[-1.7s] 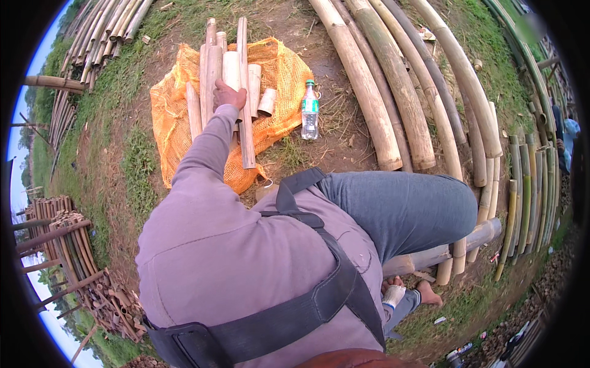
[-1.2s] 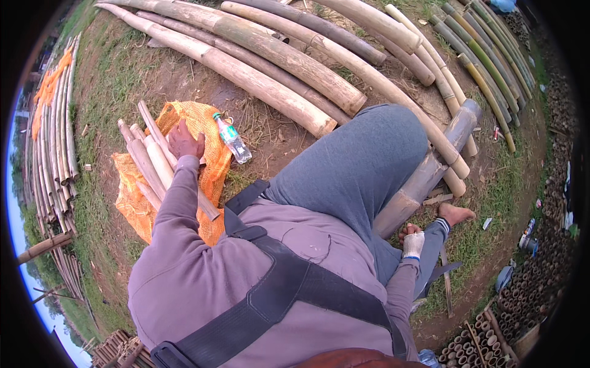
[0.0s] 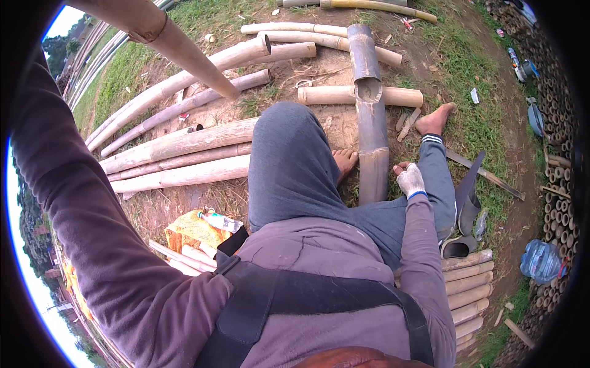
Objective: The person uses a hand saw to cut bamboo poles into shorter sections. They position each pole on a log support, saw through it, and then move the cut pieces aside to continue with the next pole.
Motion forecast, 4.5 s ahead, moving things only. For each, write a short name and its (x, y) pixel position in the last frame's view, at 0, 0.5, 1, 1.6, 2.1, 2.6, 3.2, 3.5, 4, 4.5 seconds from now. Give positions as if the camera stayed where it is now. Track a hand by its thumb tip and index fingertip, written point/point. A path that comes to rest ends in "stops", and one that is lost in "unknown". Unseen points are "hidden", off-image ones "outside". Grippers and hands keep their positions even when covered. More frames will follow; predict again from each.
long tan bamboo pole: hidden outside (359, 49) (384, 92) (399, 89) (408, 93) (389, 91) (378, 91) (388, 91) (389, 85)
flat bamboo measuring strip: (485, 174) (485, 174) (485, 174) (485, 174) (489, 176) (494, 179) (464, 123) (459, 126) (461, 132) (474, 147)
right hand: (394, 167)/(399, 167) (377, 101)/(378, 98) (429, 43)/(415, 51) (450, 148)/(457, 153) (436, 154)/(441, 152) (473, 160)/(471, 164) (423, 138)/(436, 131) (419, 143)/(434, 133) (409, 156)/(422, 147) (428, 157)/(454, 159)

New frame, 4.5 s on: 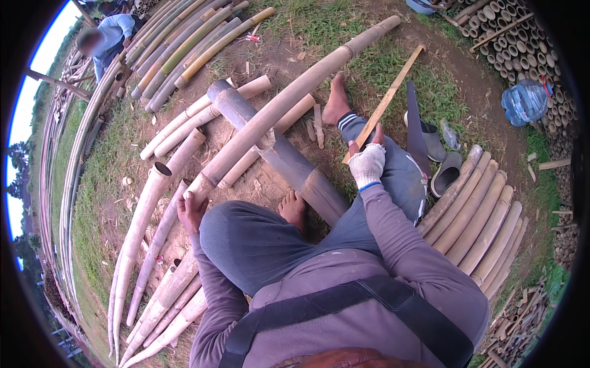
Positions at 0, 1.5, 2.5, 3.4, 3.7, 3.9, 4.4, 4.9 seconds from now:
long tan bamboo pole: (281, 103) (265, 114) (270, 120) (272, 119) (273, 117) (278, 110) (285, 117) (282, 116)
flat bamboo measuring strip: (386, 99) (388, 94) (362, 91) (352, 69) (344, 62) (340, 62) (340, 51) (331, 55)
left hand: (186, 193)/(186, 189) (190, 203)/(175, 184) (268, 136)/(260, 111) (256, 147)/(239, 131) (263, 130)/(250, 114) (284, 112)/(274, 98) (304, 99)/(293, 85) (292, 101)/(288, 93)
right hand: (356, 141)/(379, 123) (333, 69)/(317, 54) (332, 115)/(341, 114) (334, 87)/(346, 76) (328, 76)/(336, 67) (323, 75)/(334, 67) (312, 72)/(328, 69) (411, 158)/(416, 152)

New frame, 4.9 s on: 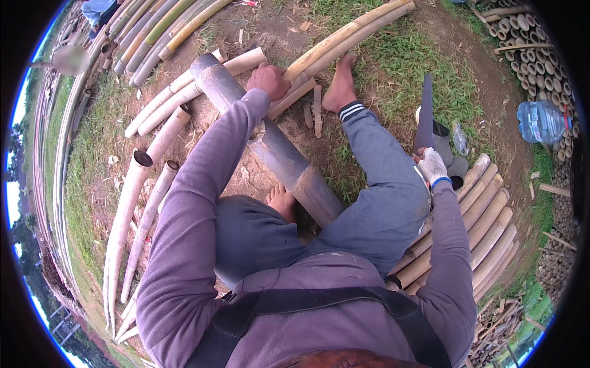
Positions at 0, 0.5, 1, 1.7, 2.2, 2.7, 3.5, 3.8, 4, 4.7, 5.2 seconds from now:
long tan bamboo pole: (275, 99) (268, 104) (269, 101) (268, 99) (269, 100) (267, 102) (250, 113) (221, 134) (209, 151) stops
hand saw with orange handle: (425, 129) (427, 147) (443, 150) (345, 161) (323, 151) (317, 150) (272, 190) (213, 275) (196, 313) (199, 308) (202, 293)
left hand: (288, 83)/(284, 73) (289, 84)/(292, 58) (288, 78)/(297, 60) (289, 77)/(301, 60) (291, 77)/(303, 60) (289, 74)/(299, 59) (228, 155)/(215, 131) (194, 175)/(186, 154) (188, 189)/(179, 168) (187, 191)/(179, 169) (187, 193)/(179, 173)
right hand: (414, 157)/(421, 151) (322, 82)/(345, 56) (447, 182)/(446, 183) (382, 197)/(390, 174) (361, 178)/(368, 158) (359, 171)/(364, 151) (346, 164)/(350, 144) (323, 190)/(326, 168) (307, 204)/(309, 182) stops

